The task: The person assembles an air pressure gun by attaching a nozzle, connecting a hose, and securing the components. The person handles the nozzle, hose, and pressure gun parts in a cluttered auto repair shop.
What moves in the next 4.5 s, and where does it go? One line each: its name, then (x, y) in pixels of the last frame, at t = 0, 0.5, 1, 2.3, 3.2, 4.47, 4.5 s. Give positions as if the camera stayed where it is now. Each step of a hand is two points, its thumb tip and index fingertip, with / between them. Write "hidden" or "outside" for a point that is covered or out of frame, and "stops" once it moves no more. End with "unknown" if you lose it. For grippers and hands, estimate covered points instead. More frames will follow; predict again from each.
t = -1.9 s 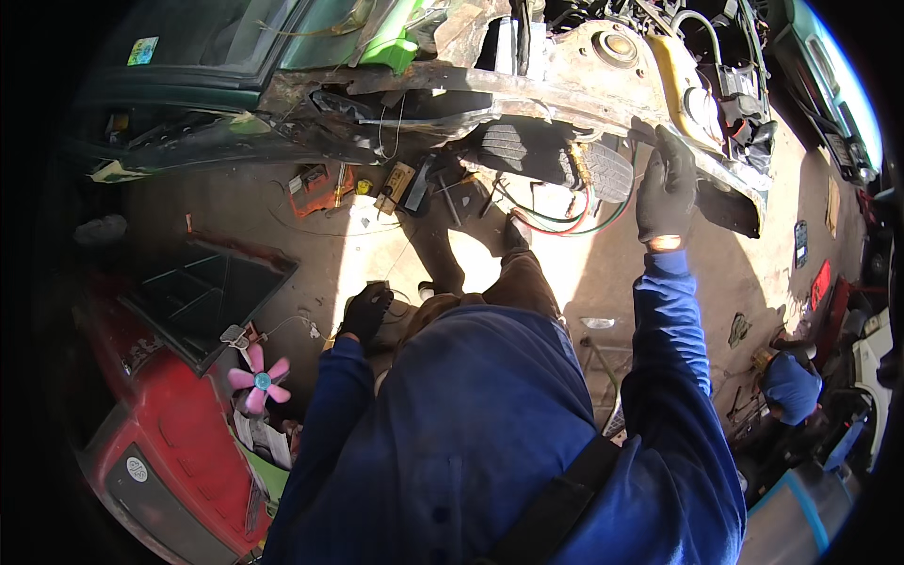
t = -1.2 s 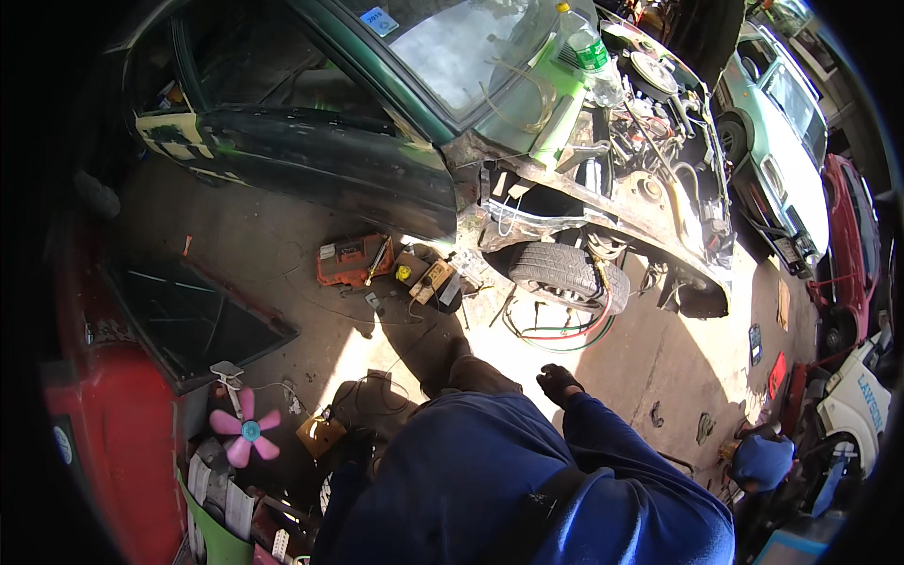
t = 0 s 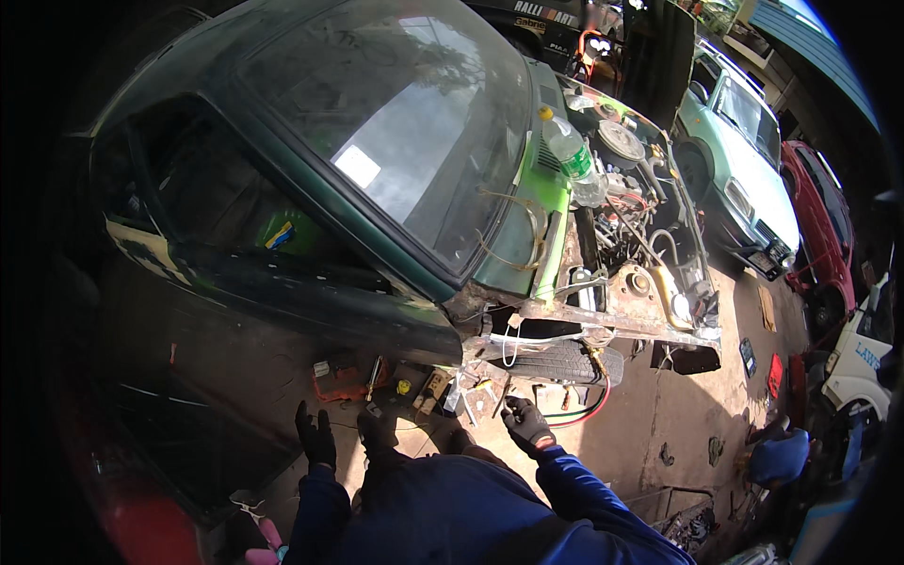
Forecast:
left hand: (323, 414)/(304, 401) (212, 293)/(195, 278) (198, 234)/(193, 217) (188, 241)/(191, 228) (367, 434)/(362, 412) (425, 293)/(422, 258) (423, 293)/(418, 259)
right hand: (504, 413)/(510, 400) (353, 334)/(340, 309) (321, 273)/(322, 249) (322, 265)/(326, 253) (494, 494)/(503, 488) (600, 450)/(596, 449) (603, 442)/(600, 441)

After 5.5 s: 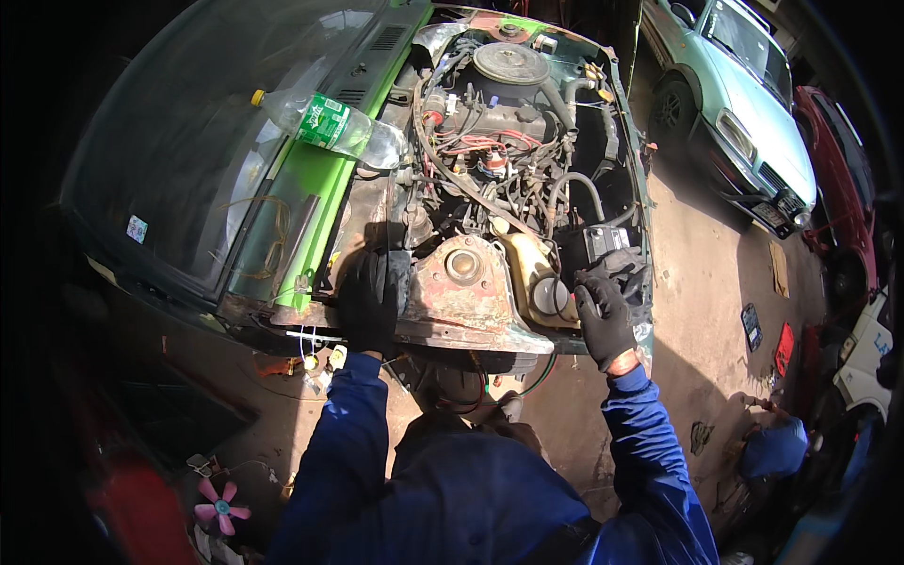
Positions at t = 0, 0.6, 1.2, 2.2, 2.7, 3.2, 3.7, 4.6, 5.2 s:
left hand: (394, 280)/(373, 252) (398, 287)/(386, 265) (398, 289)/(382, 274) (394, 284)/(354, 256) (403, 286)/(368, 259) (406, 288)/(371, 261) (411, 285)/(374, 256) (418, 353)/(392, 330) (319, 554)/(299, 551)
right hand: (580, 292)/(579, 279) (443, 71)/(460, 54) (457, 35)/(468, 39) (479, 278)/(475, 254) (415, 69)/(424, 60) (428, 90)/(431, 79) (458, 51)/(464, 43) (502, 294)/(491, 243) (295, 496)/(290, 493)

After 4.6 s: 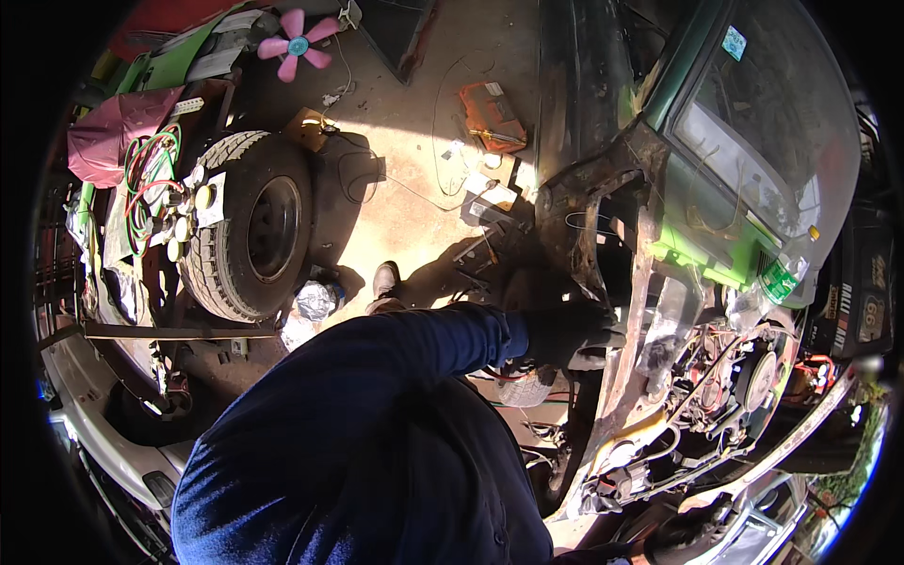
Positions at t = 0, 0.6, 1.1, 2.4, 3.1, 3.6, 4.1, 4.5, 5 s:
adjustable wrench: hidden (357, 184) (210, 100) (213, 118) (181, 144) (170, 161) (162, 174) (150, 180) (143, 185)
gas regulator with gauges (red hose): (206, 201) (206, 201) (206, 201) (206, 199) (163, 195) (141, 194) (140, 200) (135, 210) (130, 206)
left hand: (598, 364)/(621, 340) (281, 209)/(273, 173) (231, 106)/(237, 112) (201, 195)/(200, 215) (159, 194)/(157, 209) (145, 188)/(132, 206) (147, 192)/(129, 209) (136, 208)/(130, 227) (133, 202)/(126, 219)
right hand: (715, 498)/(733, 484) (375, 179)/(374, 169) (201, 82)/(196, 78) (206, 125)/(216, 122) (177, 153)/(170, 162) (172, 166)/(165, 170) (163, 175)/(154, 186) (151, 182)/(147, 189) (145, 181)/(140, 194)

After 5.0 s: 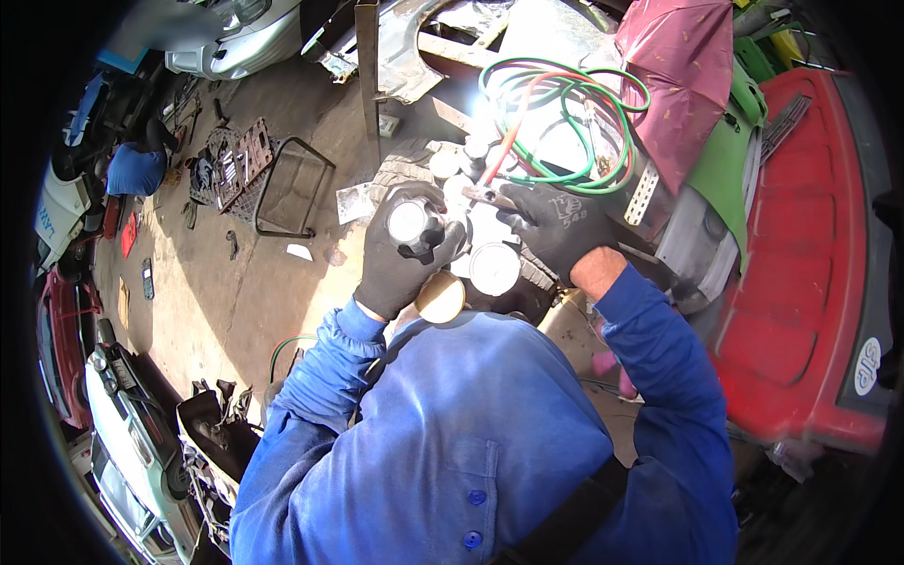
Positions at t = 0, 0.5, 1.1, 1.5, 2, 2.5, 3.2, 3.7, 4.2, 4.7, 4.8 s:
adjustable wrench: (508, 206) (498, 200) (504, 209) (501, 211) (486, 203) (493, 207) (500, 193) (503, 200) (498, 215) (514, 231) (543, 246)
gas regulator with gauges (red hose): (444, 243) (466, 254) (421, 239) (426, 237) (450, 250) (415, 235) (444, 235) (430, 226) (423, 235) (442, 240) (454, 239)
left hand: (458, 235)/(441, 208) (464, 256)/(469, 227) (430, 232)/(412, 207) (430, 227)/(415, 203) (452, 247)/(446, 215) (389, 211)/(420, 205) (445, 223)/(433, 201) (418, 206)/(407, 170) (413, 221)/(423, 206) (447, 219)/(448, 216) (466, 227)/(459, 223)
right hand: (508, 218)/(503, 190) (506, 215)/(515, 199) (505, 217)/(503, 192) (499, 222)/(491, 193) (498, 217)/(503, 204) (486, 223)/(488, 194) (509, 213)/(502, 180) (496, 222)/(490, 181) (489, 238)/(488, 193) (507, 245)/(511, 219) (532, 256)/(539, 234)

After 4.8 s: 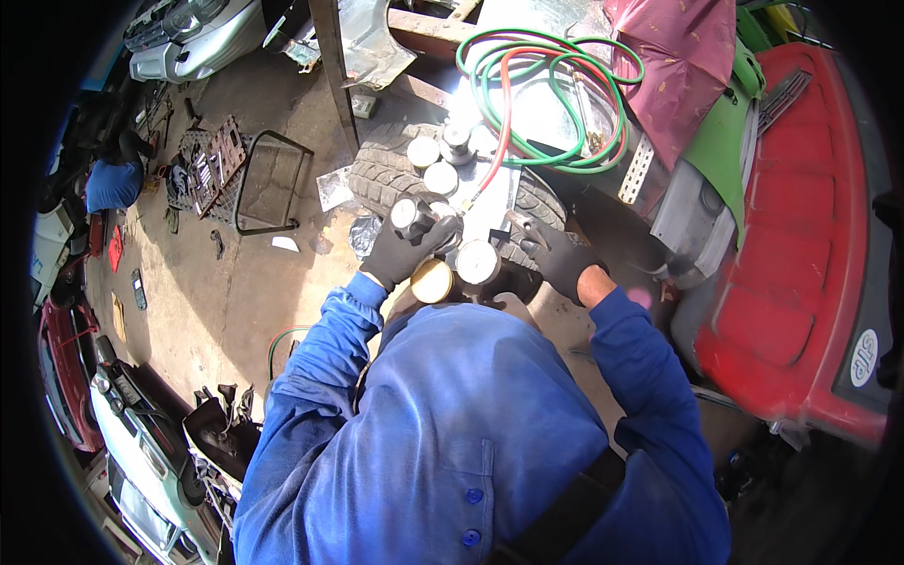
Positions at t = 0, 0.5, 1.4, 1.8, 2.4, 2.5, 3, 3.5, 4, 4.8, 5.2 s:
adjustable wrench: (534, 236) (549, 276) (521, 275) (525, 269) (511, 212) (507, 206) (501, 176) (497, 175) (494, 173) (506, 178) (583, 224)
gas regulator with gauges (red hose): (438, 240) (481, 219) stops
gas regulator with gauges (green hose): (448, 151) (448, 151) (460, 139) (448, 129) (417, 158) (419, 162) (433, 167) (426, 163) (426, 154) (436, 151) (441, 134)
left hand: (450, 223)/(442, 218) (482, 221)/(476, 188) (473, 163)/(459, 130) (461, 140)/(448, 117) (430, 160)/(437, 129) (429, 175)/(433, 138) (443, 175)/(451, 152) (428, 149)/(437, 143) (406, 105)/(429, 110) (426, 122)/(432, 106) (460, 114)/(457, 102)
right hand: (522, 248)/(529, 222) (537, 280)/(547, 269) (513, 288)/(525, 269) (516, 281)/(530, 260) (501, 216)/(514, 184) (496, 209)/(510, 171) (502, 190)/(509, 157) (500, 192)/(507, 151) (499, 197)/(508, 159) (504, 190)/(517, 168) (573, 222)/(584, 214)

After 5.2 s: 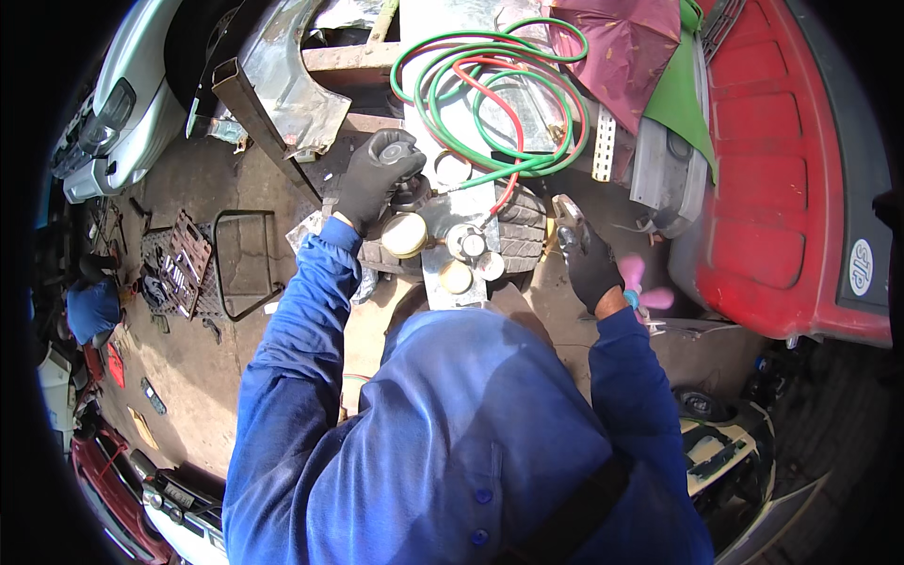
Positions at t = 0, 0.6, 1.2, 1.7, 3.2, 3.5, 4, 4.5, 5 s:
adjustable wrench: (572, 229) (562, 239) (584, 142) (546, 113) (419, 231) (364, 283) (384, 321) (381, 321) (356, 366)
gas regulator with gauges (red hose): (468, 251) (468, 251) (468, 251) (468, 251) (468, 251) (468, 251) (468, 251) (430, 244) (416, 63)
gas regulator with gauges (green hose): (411, 192) (437, 182) (416, 188) (440, 181) (419, 185) (419, 185) (419, 185) (419, 185) (438, 18)
coiled green and red hose: (494, 105) (494, 105) (494, 105) (494, 105) (494, 105) (494, 105) (494, 105) (498, 100) (512, 102)
left hand: (422, 160)/(414, 146) (456, 191)/(446, 167) (436, 189)/(407, 159) (469, 186)/(433, 160) (392, 215)/(418, 200) (338, 261)/(364, 251) (377, 298)/(383, 289) (376, 301)/(377, 284) (350, 338)/(351, 332)
right hand: (563, 232)/(569, 217) (558, 248)/(560, 230) (572, 144)/(570, 132) (534, 117)/(536, 94) (469, 257)/(433, 214) (511, 215)/(484, 176) (479, 255)/(471, 211) (468, 239)/(445, 245) (465, 60)/(464, 80)

